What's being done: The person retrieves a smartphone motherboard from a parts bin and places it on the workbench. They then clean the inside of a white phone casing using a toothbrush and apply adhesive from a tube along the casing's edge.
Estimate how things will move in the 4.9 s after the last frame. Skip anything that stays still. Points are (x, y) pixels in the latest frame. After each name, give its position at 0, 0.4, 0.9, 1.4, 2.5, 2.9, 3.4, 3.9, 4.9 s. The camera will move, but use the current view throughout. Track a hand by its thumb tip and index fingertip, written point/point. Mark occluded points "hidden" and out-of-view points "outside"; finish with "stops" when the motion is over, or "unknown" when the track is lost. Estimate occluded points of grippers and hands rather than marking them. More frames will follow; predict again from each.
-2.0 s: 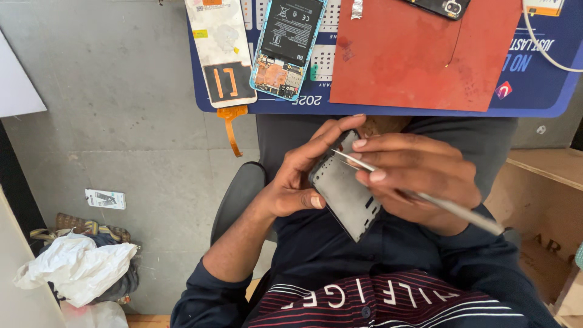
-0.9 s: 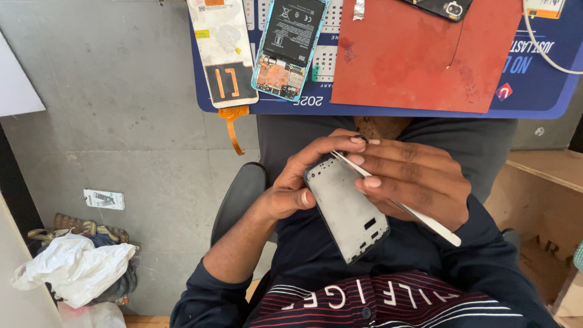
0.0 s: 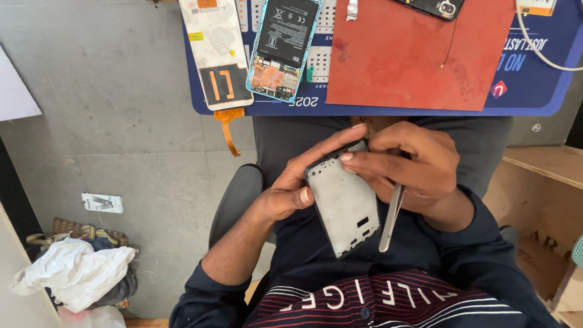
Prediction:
grey phone frame with black rim: (344, 200) (341, 206) (339, 205) (337, 152) (418, 59) (430, 53) stops
metal tweezers: (397, 196) (426, 188) (485, 178) hidden (526, 95) (516, 125) (508, 132) (489, 130) (531, 114)
tiny black phone part: hidden (369, 146) hidden hidden (462, 90) (454, 106) (453, 111) hidden hidden
left hand: (309, 195)/(353, 135) (300, 199)/(358, 134) (298, 201)/(360, 128) (314, 179)/(316, 95) (375, 102)/(380, 60) (441, 113)/(451, 90) (438, 122)/(448, 106) (408, 126)/(410, 120) (426, 120)/(429, 111)
right hand: (344, 166)/(351, 156) (378, 152)/(388, 150) (417, 131)/(425, 124) (493, 54)/(483, 48) (464, 85)/(490, 75) (466, 103)/(490, 91) (464, 112)/(496, 90) (456, 112)/(488, 92) (483, 100)/(505, 77)

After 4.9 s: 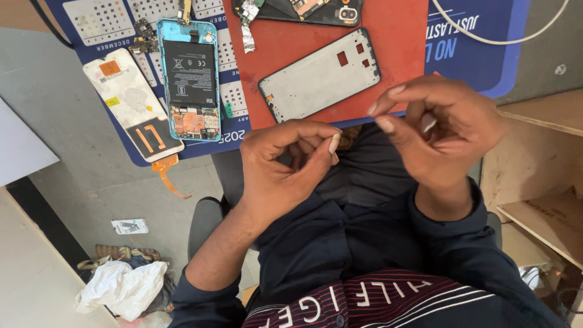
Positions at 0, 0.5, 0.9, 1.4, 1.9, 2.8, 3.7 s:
metal tweezers: (428, 125) (350, 129) (346, 136) (349, 133) (340, 138) (353, 121) (373, 132)
tiny black phone part: hidden (322, 122) (321, 121) (320, 117) (316, 117) (320, 118) (338, 135)
left hand: (333, 142)/(335, 132) (319, 131)/(316, 118) (319, 129)/(313, 117) (313, 126)/(314, 116) (309, 125)/(313, 118) (312, 126)/(316, 123) (331, 143)/(332, 135)
right hand: (380, 116)/(395, 88) (351, 135)/(342, 102) (345, 139)/(339, 107) (345, 137)/(344, 103) (338, 140)/(335, 111) (350, 122)/(352, 96) (346, 132)/(350, 126)

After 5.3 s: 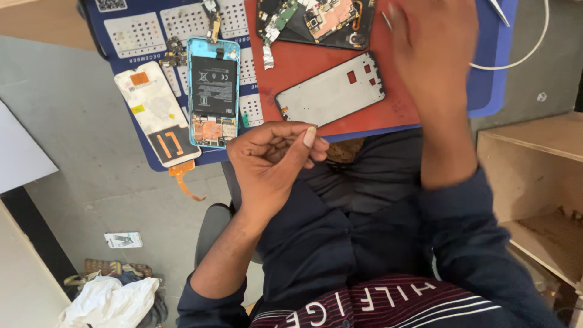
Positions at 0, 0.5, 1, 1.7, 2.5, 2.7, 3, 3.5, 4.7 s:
blue and green toothbrush: hidden hidden (358, 113) (347, 125) (346, 132) (343, 135) (346, 130) (343, 130) (358, 124)
tiny black phone part: (318, 127) (307, 130) (290, 123) (285, 123) hidden hidden hidden hidden (283, 121)
left hand: (307, 133)/(313, 128) (295, 136)/(303, 133) (284, 133)/(291, 125) (279, 132)/(289, 126) (278, 135)/(288, 130) (276, 132)/(283, 129) (276, 133)/(283, 128) (277, 131)/(285, 126) (274, 128)/(285, 127)

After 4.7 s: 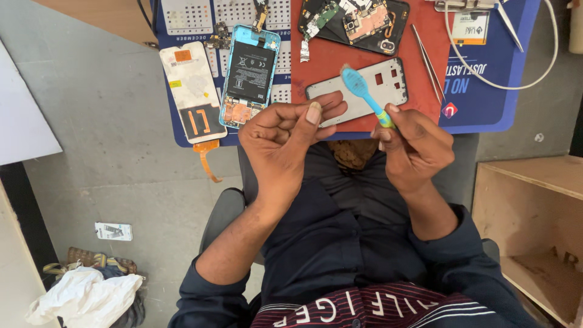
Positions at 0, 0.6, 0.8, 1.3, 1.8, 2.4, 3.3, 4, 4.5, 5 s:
blue and green toothbrush: (384, 118) (381, 132) (367, 130) (366, 130) (374, 134) (367, 131) (385, 124) (380, 131) (372, 130) (408, 120)
tiny black phone part: (320, 103) (318, 104) hidden hidden hidden hidden (323, 108) (326, 110) (327, 111) (337, 121)
left hand: (311, 108)/(320, 109) (310, 111)/(318, 114) (310, 113)/(313, 114) (310, 112)/(313, 111) (313, 113)/(316, 113) (311, 112)/(314, 112) (316, 116)/(319, 116) (320, 118)/(319, 113) (320, 118)/(319, 110) (325, 122)/(329, 121)
right hand: (385, 123)/(391, 105) (379, 132)/(384, 114) (371, 132)/(375, 117) (374, 130)/(377, 115) (375, 131)/(379, 115) (375, 131)/(379, 115) (383, 128)/(385, 112) (383, 132)/(386, 115) (388, 138)/(364, 116) (414, 138)/(399, 112)

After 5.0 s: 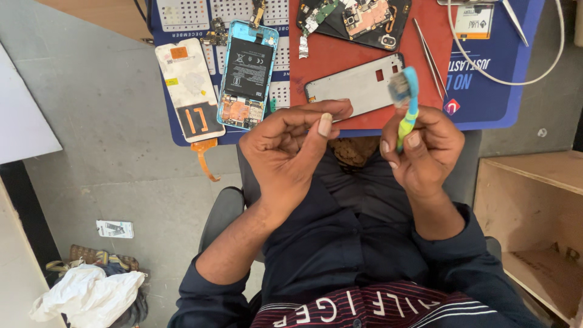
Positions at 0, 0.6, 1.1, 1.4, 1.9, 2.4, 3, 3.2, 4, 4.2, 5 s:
blue and green toothbrush: (409, 118) (427, 151) (428, 162) (430, 161) (422, 167) (418, 178) (415, 181) (416, 180) (413, 176) (411, 177) (425, 173)
tiny black phone part: (335, 119) (384, 149) (382, 159) (383, 161) (384, 168) (380, 173) (379, 172) (377, 173) (375, 174) (373, 175) (379, 171)
left hand: (324, 121)/(327, 120) (365, 156)/(368, 148) (372, 167)/(377, 155) (372, 168)/(376, 157) (375, 174)/(380, 164) (370, 178)/(377, 167) (373, 178)/(376, 170) (371, 180)/(375, 170) (365, 183)/(368, 172) (369, 181)/(369, 170) (368, 180)/(372, 167)
right hand: (415, 136)/(399, 110) (395, 154)/(397, 144) (390, 156)/(393, 149) (394, 158)/(396, 152) (389, 163)/(394, 157) (380, 168)/(388, 162) (378, 166)/(387, 163) (380, 168)/(387, 163) (376, 165)/(386, 159) (376, 167)/(385, 161) (387, 161)/(392, 158)

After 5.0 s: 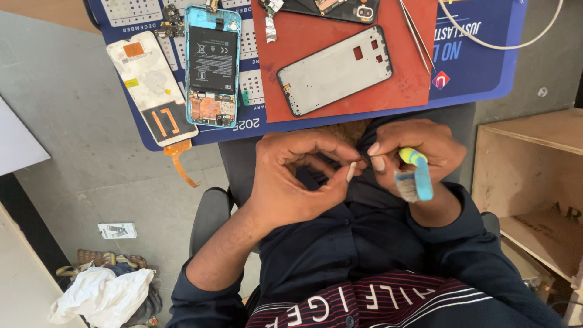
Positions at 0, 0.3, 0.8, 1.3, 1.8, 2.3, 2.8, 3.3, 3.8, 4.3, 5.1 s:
blue and green toothbrush: (411, 157) (404, 163) (405, 163) (406, 162) (402, 161) (402, 159) (400, 159) (398, 159) (400, 153) (400, 143) (375, 140)
tiny black phone part: (361, 159) (360, 160) (360, 160) (361, 161) (358, 157) (358, 157) (357, 156) (356, 155) (357, 152) (357, 146) (324, 118)
left hand: (350, 170)/(353, 156) (349, 169)/(356, 156) (348, 169)/(355, 157) (348, 169)/(352, 155) (345, 165)/(350, 154) (344, 167)/(350, 153) (344, 165)/(347, 152) (345, 165)/(350, 153) (339, 162)/(347, 148) (342, 157)/(343, 146) (314, 126)/(315, 120)
right hand: (369, 147)/(375, 143) (366, 150)/(372, 144) (366, 148)/(372, 142) (365, 150)/(373, 143) (363, 150)/(370, 142) (366, 148)/(372, 142) (361, 151)/(370, 143) (362, 147)/(369, 141) (365, 146)/(372, 138) (367, 138)/(374, 135) (375, 141)/(368, 124)

